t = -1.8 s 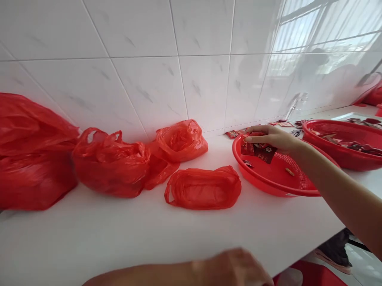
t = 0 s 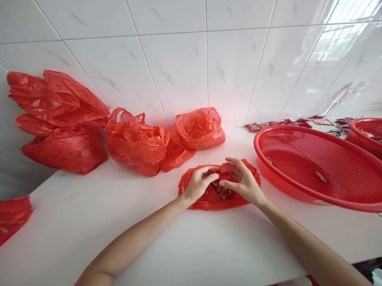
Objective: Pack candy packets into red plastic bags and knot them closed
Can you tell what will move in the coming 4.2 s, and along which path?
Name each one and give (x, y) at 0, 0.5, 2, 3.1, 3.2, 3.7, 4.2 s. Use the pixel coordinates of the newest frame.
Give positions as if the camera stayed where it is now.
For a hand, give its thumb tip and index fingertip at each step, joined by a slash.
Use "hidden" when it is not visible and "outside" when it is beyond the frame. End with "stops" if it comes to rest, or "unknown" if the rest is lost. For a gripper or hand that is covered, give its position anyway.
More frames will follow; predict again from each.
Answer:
red plastic bag: (217, 191) (217, 191) (217, 191) (217, 191) (217, 191) (216, 183) (214, 179)
red candy packet with gold print: (223, 172) (222, 166) (226, 169) (226, 179) (226, 178) (211, 181) (211, 181)
left hand: (220, 174)/(222, 170) (218, 169)/(217, 166) (219, 171)/(222, 169) (222, 173)/(227, 172) (221, 173)/(226, 172) (202, 171)/(211, 161) (192, 196)/(207, 163)
right hand: (219, 182)/(223, 162) (225, 179)/(228, 175) (234, 167)/(234, 159) (233, 167)/(230, 168) (233, 167)/(231, 166) (226, 173)/(226, 168) (224, 188)/(222, 159)

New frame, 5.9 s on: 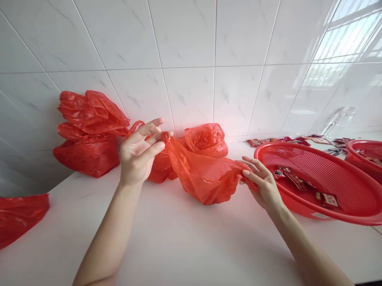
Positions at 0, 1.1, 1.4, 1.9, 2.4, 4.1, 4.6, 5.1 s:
red plastic bag: (207, 176) (236, 185) (225, 167) (229, 179) (231, 176) (229, 190) (226, 193) (229, 180)
left hand: (168, 145)/(162, 134) (249, 168)/(247, 170) (237, 130)/(224, 149) (248, 139)/(242, 148) (201, 135)/(201, 126) (207, 134)/(192, 146) (210, 195)/(209, 188) (201, 166)/(201, 142)
right hand: (244, 170)/(244, 159) (264, 168)/(261, 156) (236, 175)/(236, 171) (237, 182)/(238, 159) (257, 163)/(255, 165) (255, 162)/(255, 163) (252, 163)/(251, 165) (255, 163)/(253, 163)

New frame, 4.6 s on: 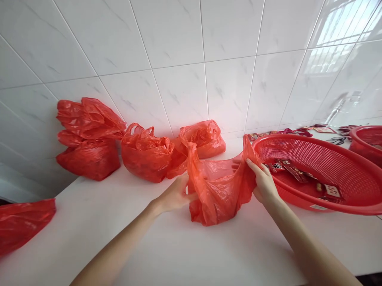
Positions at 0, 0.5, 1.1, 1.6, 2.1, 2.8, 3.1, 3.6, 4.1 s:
red plastic bag: (220, 189) (222, 177) (220, 176) (225, 182) (229, 182) (228, 202) (227, 201) (226, 202) (226, 196)
left hand: (204, 192)/(203, 185) (192, 164)/(192, 140) (189, 138)/(197, 144) (242, 134)/(242, 153) (221, 116)/(216, 136) (251, 152)/(227, 164) (248, 161)/(231, 161) (248, 161)/(232, 183) (241, 147)/(239, 168)
right hand: (245, 158)/(245, 160) (248, 158)/(247, 158) (241, 163)/(239, 158) (244, 165)/(236, 164) (246, 164)/(247, 179) (229, 179)/(241, 187) (232, 175)/(233, 174) (240, 173)/(239, 164) (245, 170)/(238, 168)

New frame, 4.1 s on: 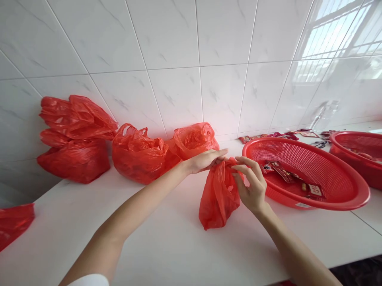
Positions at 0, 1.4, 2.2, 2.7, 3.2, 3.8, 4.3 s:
red plastic bag: (220, 196) (222, 182) (219, 193) (219, 188) (220, 183) (216, 181) (225, 189)
left hand: (234, 148)/(232, 169) (232, 168)/(230, 169) (235, 151)/(227, 159) (232, 148)/(226, 156) (238, 160)/(232, 164) (213, 159)/(208, 165) (241, 169)/(243, 143)
right hand: (237, 171)/(231, 169) (237, 172)/(234, 166) (216, 175)/(216, 181) (215, 176)/(212, 178) (226, 168)/(227, 170) (225, 171)/(222, 178) (223, 174)/(224, 183)

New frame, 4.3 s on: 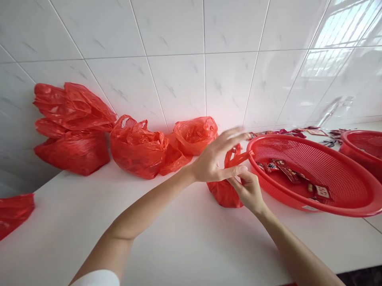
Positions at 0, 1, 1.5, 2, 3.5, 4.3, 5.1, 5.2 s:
red plastic bag: (227, 188) (5, 181) (14, 214) stops
red plastic bag: (196, 131) (196, 131) (196, 131) (196, 131) (216, 118) (203, 171) (209, 171) (207, 174)
left hand: (247, 169)/(250, 140) outside/(5, 156) (16, 177)/outside unknown
right hand: (225, 173)/(226, 181) (235, 175)/(230, 169) (236, 169)/(232, 165) (234, 168)/(230, 165) (224, 171)/(233, 147) (236, 163)/(231, 169) (229, 165)/(232, 178) (233, 164)/(231, 173)

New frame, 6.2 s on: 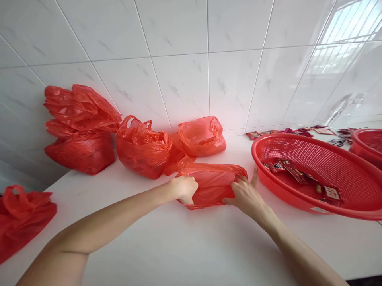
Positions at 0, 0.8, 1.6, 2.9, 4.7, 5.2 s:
red plastic bag: (212, 184) (213, 186) (218, 190) (221, 185) stops
left hand: (189, 202)/(187, 202) (201, 198)/(198, 189) (198, 201)/(200, 189) (211, 194)/(212, 188) (225, 226)/(230, 221) (227, 226)/(230, 221)
right hand: (224, 195)/(232, 194) (229, 192)/(233, 196) (234, 204)/(228, 182) unknown

